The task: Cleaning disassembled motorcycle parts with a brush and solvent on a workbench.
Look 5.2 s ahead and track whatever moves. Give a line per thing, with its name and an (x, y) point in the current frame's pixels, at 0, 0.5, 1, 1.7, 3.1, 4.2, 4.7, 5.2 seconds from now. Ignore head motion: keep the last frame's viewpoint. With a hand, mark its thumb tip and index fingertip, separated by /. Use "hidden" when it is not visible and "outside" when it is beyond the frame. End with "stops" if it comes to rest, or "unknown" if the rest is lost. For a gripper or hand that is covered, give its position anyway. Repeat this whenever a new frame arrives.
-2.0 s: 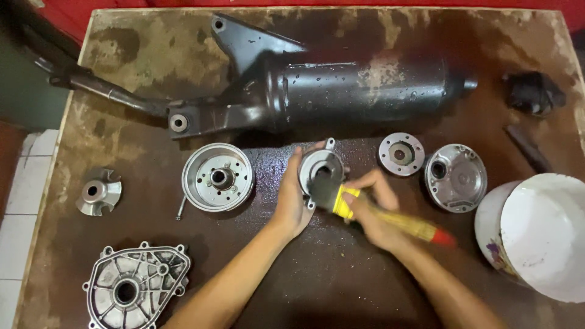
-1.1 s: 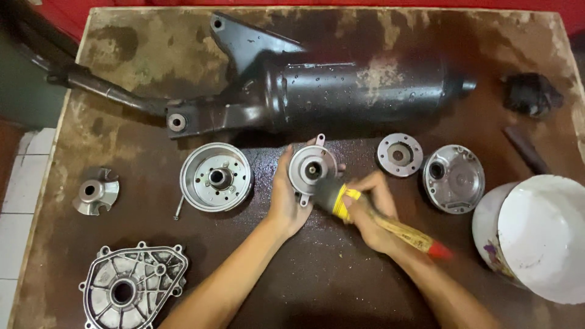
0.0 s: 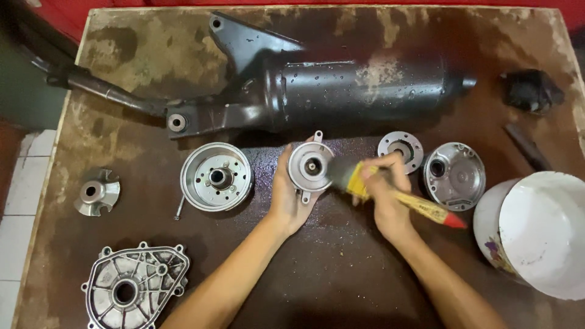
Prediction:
yellow paintbrush with red handle tip: (395, 196) (399, 190) (397, 190) (396, 199) (385, 217) (382, 209) (392, 205) (398, 205)
right hand: (365, 172)/(366, 170) (372, 167)/(376, 160) (368, 168)/(371, 163) (362, 180)/(363, 179) (354, 193)/(360, 188) (345, 197)/(349, 189) (355, 188)/(359, 184) (365, 183)/(369, 179)

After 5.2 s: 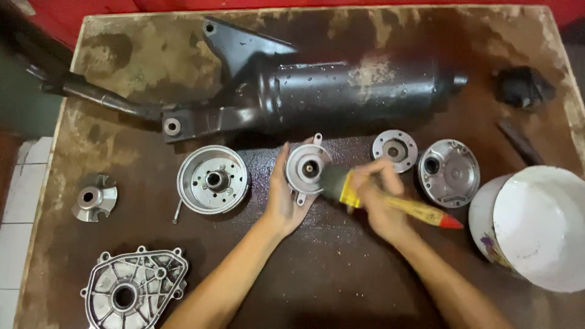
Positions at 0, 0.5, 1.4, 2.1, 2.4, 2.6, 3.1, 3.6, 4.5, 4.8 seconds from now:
round silver housing with two mounting ears: (309, 169) (323, 172) (317, 164) (319, 172) (319, 173) (318, 175) (317, 170) (319, 170) (309, 166) (312, 167)
yellow paintbrush with red handle tip: (390, 201) (389, 207) outside (373, 195) (373, 193) (371, 193) (373, 184) (389, 179) (401, 183) (394, 185)
left hand: (285, 146)/(318, 141) (301, 151)/(318, 142) (283, 139)/(326, 135) (295, 152)/(327, 152) (294, 157)/(322, 151) (295, 154)/(327, 151) (293, 152)/(323, 146) (290, 151)/(325, 147) (282, 151)/(316, 145) (282, 152)/(319, 146)
right hand: (357, 180)/(361, 176) (354, 183)/(359, 176) (570, 186)/(576, 188) (329, 176)/(334, 171) (322, 192)/(327, 183) (328, 176)/(333, 171) (321, 184)/(328, 176) (333, 178)/(335, 175) (348, 173)/(351, 169) (355, 153)/(362, 149)

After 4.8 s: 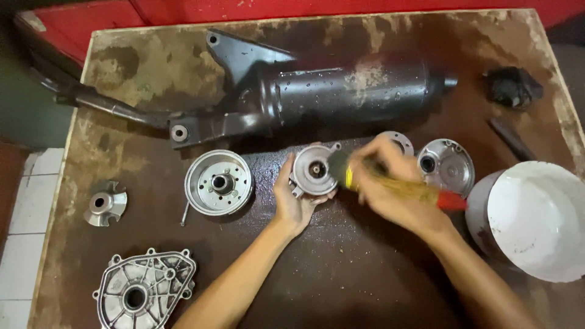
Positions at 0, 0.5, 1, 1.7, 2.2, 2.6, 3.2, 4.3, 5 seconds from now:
yellow paintbrush with red handle tip: (396, 186) (391, 194) (375, 199) (375, 182) (369, 183) (380, 180) (397, 179) (365, 188) (383, 198)
left hand: (286, 155)/(323, 149) (287, 155)/(320, 149) (290, 157)/(320, 152) (295, 156)/(330, 160) (295, 157)/(331, 164) (293, 157)/(326, 158) (287, 156)/(322, 150) (293, 160)/(325, 158) (290, 158)/(325, 156)
right hand: (358, 155)/(364, 152) (355, 161)/(359, 158) (331, 187)/(334, 184) (333, 159)/(337, 154) (327, 165)/(329, 158) (337, 161)/(339, 155) (343, 178)/(344, 171) (320, 181)/(320, 174) (337, 184)/(335, 174)

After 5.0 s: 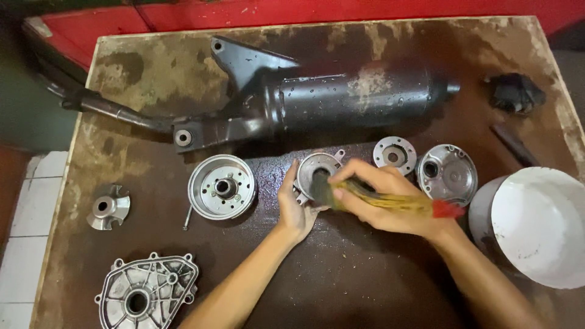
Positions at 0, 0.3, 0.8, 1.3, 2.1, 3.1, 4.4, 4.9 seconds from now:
yellow paintbrush with red handle tip: (385, 200) (402, 190) (403, 187) (397, 193) (385, 206) (391, 206) (393, 208) (394, 220)
left hand: (292, 160)/(326, 158) (288, 160)/(321, 155) (289, 158)/(323, 158) (288, 163)/(324, 163) (302, 164)/(333, 158) (285, 160)/(315, 149) stops
right hand: (339, 186)/(337, 176) (347, 188)/(344, 183) (355, 175)/(354, 172) (354, 174)/(351, 166) (343, 185)/(339, 172) (350, 196)/(348, 192) (371, 178)/(368, 178) (364, 186)/(361, 185)

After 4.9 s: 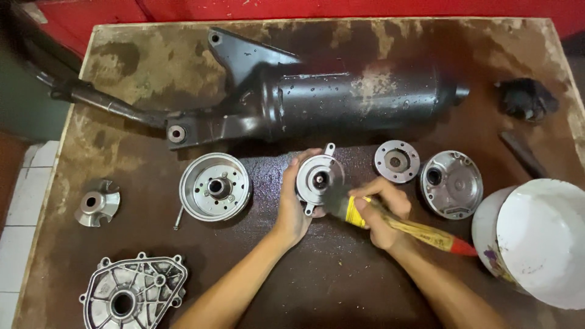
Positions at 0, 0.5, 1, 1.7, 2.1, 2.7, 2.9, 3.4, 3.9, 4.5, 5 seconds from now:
round silver housing with two mounting ears: (319, 179) (317, 176) (321, 181) (319, 179) (328, 188) (317, 176) stops
yellow paintbrush with red handle tip: (399, 226) (394, 216) (407, 204) (404, 210) (388, 222) (400, 199) (402, 199) (401, 199) (397, 203) (392, 211) (393, 210)
left hand: (292, 158)/(322, 153) (290, 159)/(323, 161) (293, 166)/(324, 156) (294, 162)/(325, 163) (307, 163)/(332, 159) (289, 162)/(324, 162) (288, 163)/(326, 167) (289, 163)/(326, 166) (288, 160)/(325, 166) (285, 160)/(319, 164) (287, 160)/(321, 162)
right hand: (369, 189)/(366, 188) (356, 199)/(353, 197) (367, 190)/(363, 188) (358, 193)/(357, 192) (359, 192)/(357, 187) (373, 176)/(368, 171) (372, 183)/(365, 182) (369, 180)/(363, 181) (373, 176)/(370, 171) (350, 195)/(350, 188) (351, 196)/(350, 193)

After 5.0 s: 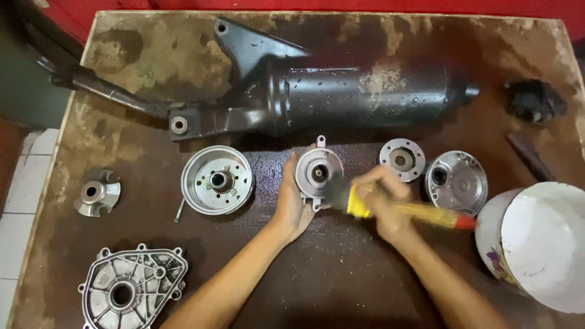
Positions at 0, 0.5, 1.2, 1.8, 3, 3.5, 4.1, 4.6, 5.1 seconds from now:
round silver housing with two mounting ears: (318, 173) (320, 171) (326, 178) (334, 181) (420, 187) (344, 129) (315, 134) (150, 205) (150, 205)
yellow paintbrush with red handle tip: (399, 209) (401, 203) (394, 214) (393, 205) (516, 226) (432, 170) (360, 156) (396, 222) (522, 202)
left hand: (291, 155)/(326, 159) (293, 157)/(325, 160) (298, 156)/(329, 151) (310, 160)/(336, 156) (438, 176)/(427, 159) (351, 97)/(335, 97) (314, 132)/(307, 106) (335, 216)/(326, 193) (358, 175)/(339, 137)
right hand: (356, 194)/(354, 190) (356, 193)/(354, 190) (352, 198)/(349, 191) (376, 175)/(371, 167) (493, 189)/(494, 183) (382, 133)/(389, 121) (330, 140)/(332, 129) (343, 186)/(340, 172) (469, 162)/(474, 155)

